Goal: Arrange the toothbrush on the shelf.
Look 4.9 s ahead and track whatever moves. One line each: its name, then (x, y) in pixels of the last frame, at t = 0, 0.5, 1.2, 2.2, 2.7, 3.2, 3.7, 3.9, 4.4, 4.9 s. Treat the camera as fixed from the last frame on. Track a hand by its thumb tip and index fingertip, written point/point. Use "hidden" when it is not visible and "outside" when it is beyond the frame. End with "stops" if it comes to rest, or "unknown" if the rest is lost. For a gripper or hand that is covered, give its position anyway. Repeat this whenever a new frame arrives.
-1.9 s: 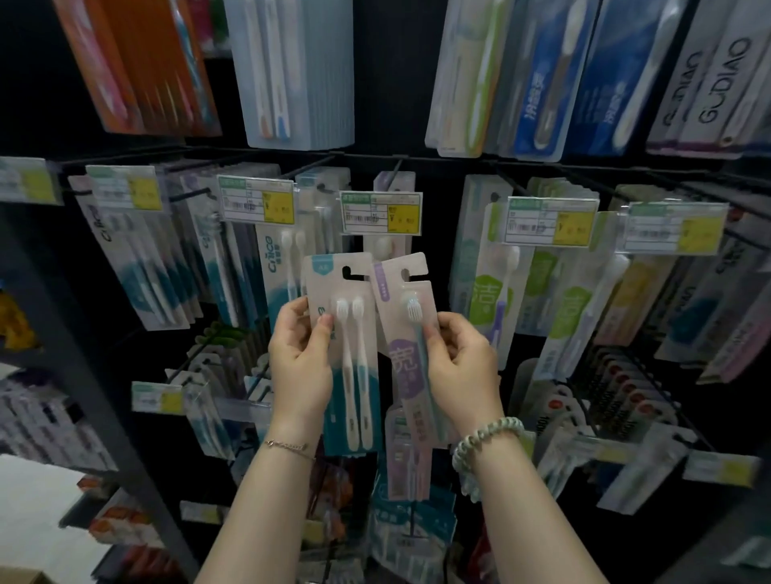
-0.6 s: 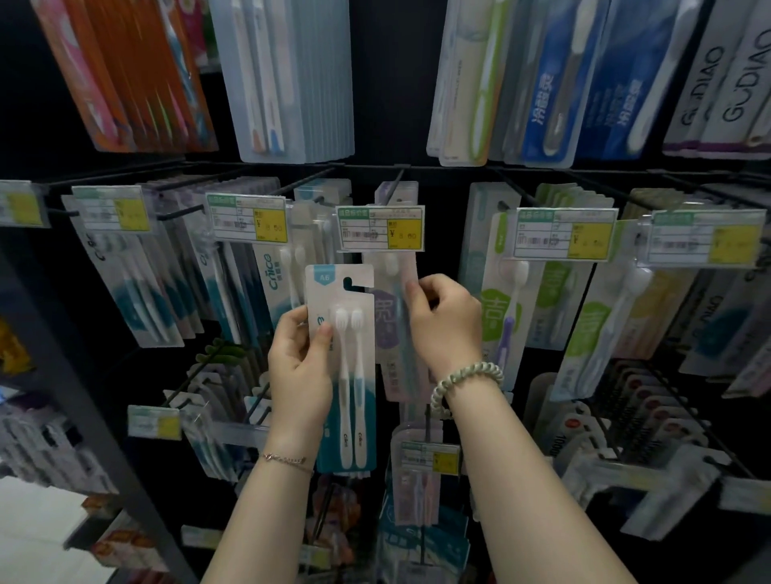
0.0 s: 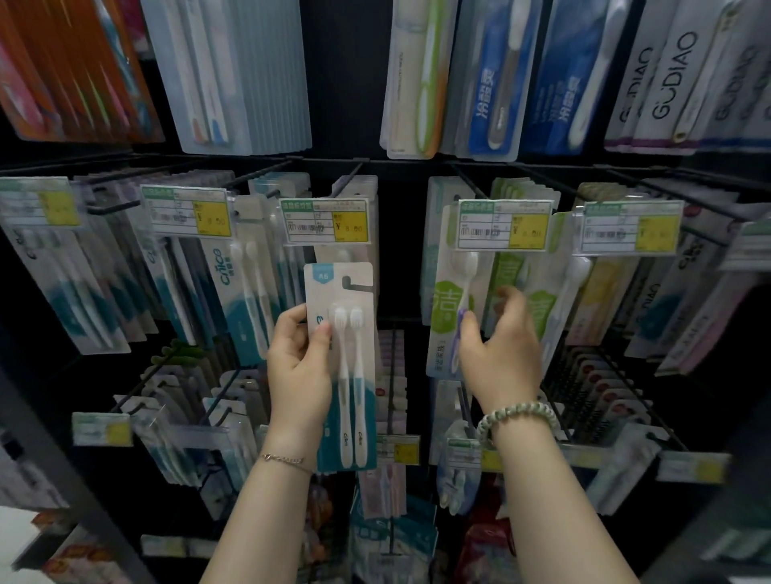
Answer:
teal twin pack of white toothbrushes: (343, 367) (338, 370) (346, 374) (323, 380) (247, 378) (214, 363) (256, 310) (258, 302) (243, 298) (243, 298)
green-label pack with purple toothbrush: (459, 295) (460, 301) (432, 324) (409, 356) (321, 362) (261, 355) (277, 349) (283, 346) (292, 360) (361, 369)
left hand: (322, 320)/(327, 307) (318, 323)/(320, 307) (325, 329)/(324, 310) (299, 332)/(298, 318) (217, 327)/(215, 311) (180, 310)/(173, 295) (216, 253)/(209, 230) (220, 258)/(215, 237) (225, 302)/(199, 275) (318, 349)/(324, 338)
right hand: (469, 304)/(499, 284) (481, 302)/(466, 315) (459, 322)/(445, 339) (436, 353)/(423, 378) (355, 354)/(343, 377) (304, 351)/(290, 377) (325, 355)/(309, 368) (333, 352)/(317, 368) (343, 364)/(328, 381) (409, 373)/(391, 392)

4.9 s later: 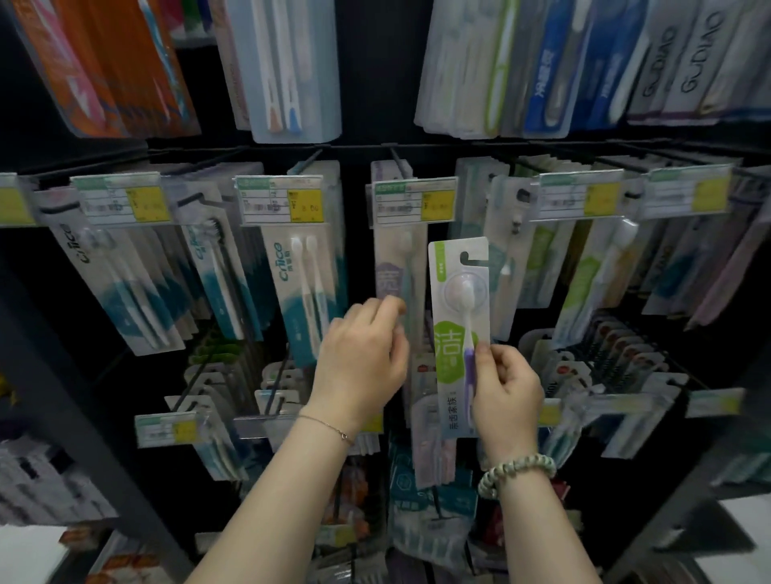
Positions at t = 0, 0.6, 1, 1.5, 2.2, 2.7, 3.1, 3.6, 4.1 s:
green-label pack with purple toothbrush: (460, 337) (577, 327) (636, 325) (620, 305) (629, 288) (598, 273) stops
left hand: (398, 327)/(398, 316) (529, 332)/(519, 324) (588, 335)/(575, 330) (582, 335)/(567, 328) (576, 328)/(564, 325) (647, 345)/(631, 338) (694, 325)/(676, 320) (701, 261)/(689, 256) (682, 236)/(692, 234)
right hand: (483, 341)/(469, 359) (603, 327)/(586, 348) (661, 325)/(645, 349) (647, 289)/(635, 316) (650, 255)/(639, 284) (654, 263)/(648, 294) (702, 271)/(696, 288) (727, 273)/(718, 283) (711, 269)/(695, 272)

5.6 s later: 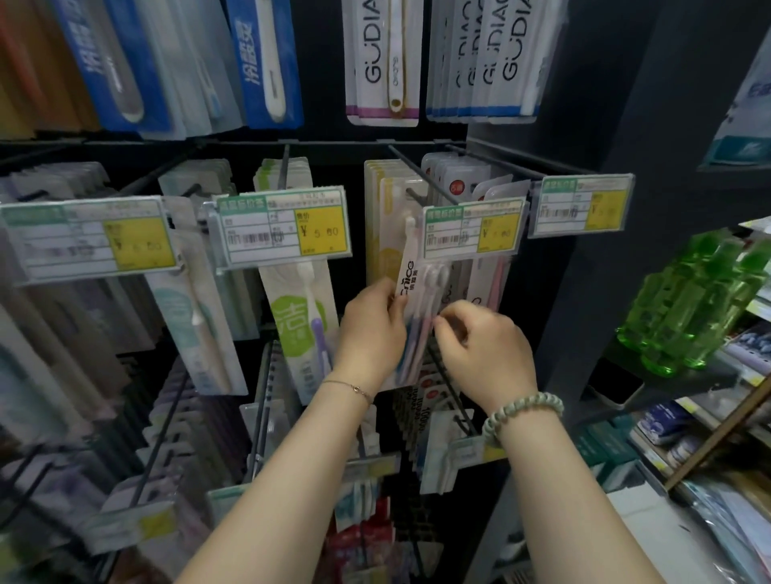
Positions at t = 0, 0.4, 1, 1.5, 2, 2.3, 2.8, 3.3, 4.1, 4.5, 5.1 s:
twin pack of purple and pink toothbrushes: (417, 307) (416, 330) (421, 381) (433, 439) (408, 510) (399, 541) (387, 549) (383, 546) (357, 558) outside outside
teal-label pack with pale pink toothbrush: (441, 455) (441, 455) (441, 455) (441, 455) (441, 455) (441, 455) (436, 455) (435, 466) (421, 541) outside outside
left hand: (398, 292)/(397, 306) (393, 310)/(393, 324) (382, 386)/(381, 412) (404, 447)/(411, 458) (386, 519)/(384, 536) (372, 550)/(374, 568) (366, 557)/(373, 571) (365, 552)/(367, 572) (335, 560)/(341, 573) (301, 583)/outside outside
right hand: (439, 315)/(442, 329) (433, 333)/(443, 348) (470, 397)/(464, 404) (481, 429)/(476, 436) (445, 475)/(445, 471) (442, 491)/(440, 487) (444, 458)/(447, 475) (456, 458)/(448, 464) (440, 494)/(433, 512) (453, 534)/(442, 556) (341, 560)/outside

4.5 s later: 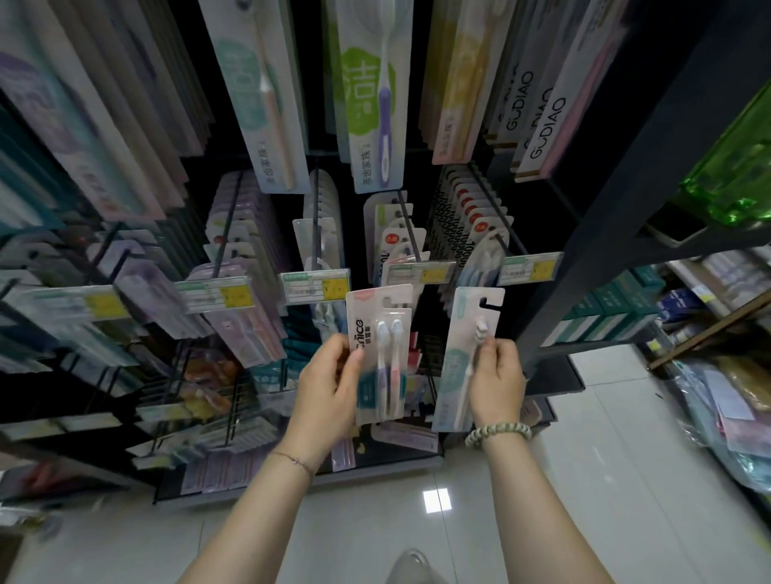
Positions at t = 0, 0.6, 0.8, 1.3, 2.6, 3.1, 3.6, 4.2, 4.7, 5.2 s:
twin pack of purple and pink toothbrushes: (379, 354) (296, 353) (237, 349) (54, 354) outside outside outside outside stops
teal-label pack with pale pink toothbrush: (466, 359) (255, 419) (68, 461) outside outside outside outside outside outside outside
left hand: (362, 351)/(364, 366) (258, 348)/(262, 370) (183, 346)/(199, 361) outside outside outside outside outside outside outside
right hand: (490, 337)/(478, 354) (405, 325)/(392, 344) (340, 320)/(330, 341) (141, 315)/(133, 325) outside outside outside outside outside outside

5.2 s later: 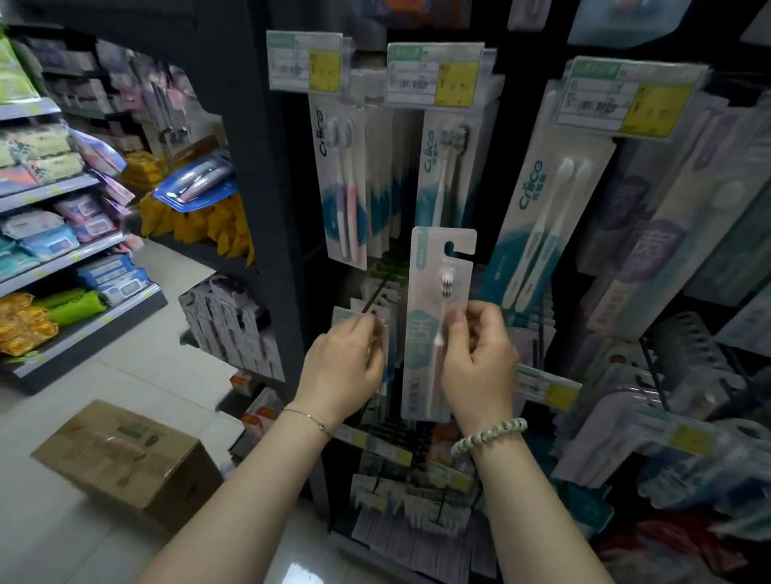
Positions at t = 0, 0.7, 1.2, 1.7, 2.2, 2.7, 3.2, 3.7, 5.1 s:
teal-label pack with pale pink toothbrush: (435, 323) (429, 345) (429, 341) (432, 346) (429, 352) (418, 362) (467, 353) (545, 321) outside
twin pack of blue and white toothbrushes with pink corner: (376, 331) (365, 345) (363, 346) (357, 349) (336, 386) (311, 424) (384, 412) (541, 336) outside
left hand: (377, 343)/(375, 337) (356, 352)/(353, 341) (348, 341)/(355, 337) (340, 330)/(346, 325) (317, 353)/(318, 368) (290, 374)/(292, 383) (356, 332)/(358, 329) (464, 284)/(470, 285) (699, 239)/(716, 246)
right hand: (458, 309)/(451, 318) (441, 331)/(436, 336) (437, 332)/(434, 334) (443, 339)/(438, 341) (440, 344)/(435, 348) (432, 353)/(427, 360) (492, 341)/(487, 351) (586, 295)/(576, 304) outside

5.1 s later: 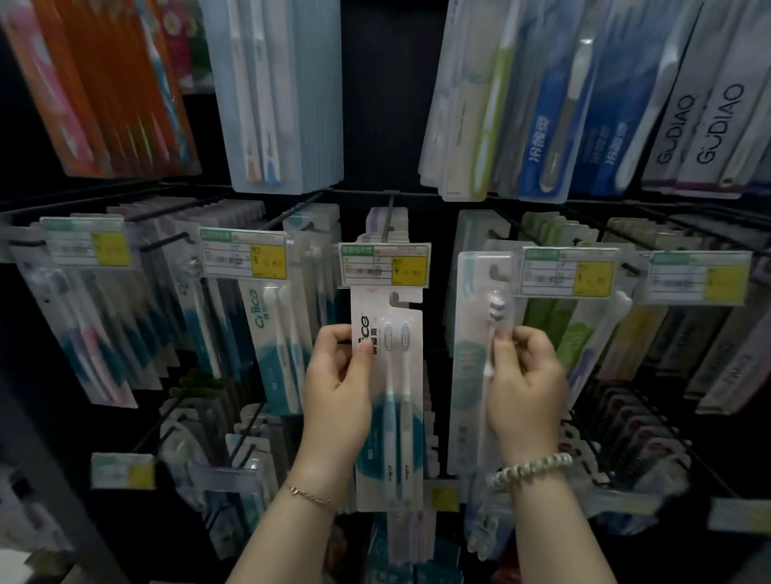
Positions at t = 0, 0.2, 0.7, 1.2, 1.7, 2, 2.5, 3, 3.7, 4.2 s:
teal-label pack with pale pink toothbrush: (481, 361) (494, 354) (505, 344) (504, 330) (504, 330) (504, 330) (504, 330) hidden hidden hidden
twin pack of blue and white toothbrushes with pink corner: (389, 395) (403, 394) (414, 395) (398, 416) (318, 454) (249, 482) (177, 526) (159, 559) (160, 547) (147, 540)
left hand: (366, 337)/(373, 343) (379, 336)/(387, 336) (389, 339)/(396, 336) (377, 361)/(383, 359) (300, 396)/(306, 396) (229, 426)/(234, 426) (157, 480)/(162, 479) (144, 515)/(147, 517) (145, 515)/(148, 512) (131, 509)/(132, 505)
right hand: (503, 324)/(494, 343) (523, 316)/(514, 329) (535, 328)/(525, 337) (475, 362)/(474, 356) (363, 405)/(362, 397) (301, 435)/(303, 427) (226, 500)/(229, 499) (227, 535)/(231, 539) (269, 485)/(277, 454) (281, 491)/(270, 473)

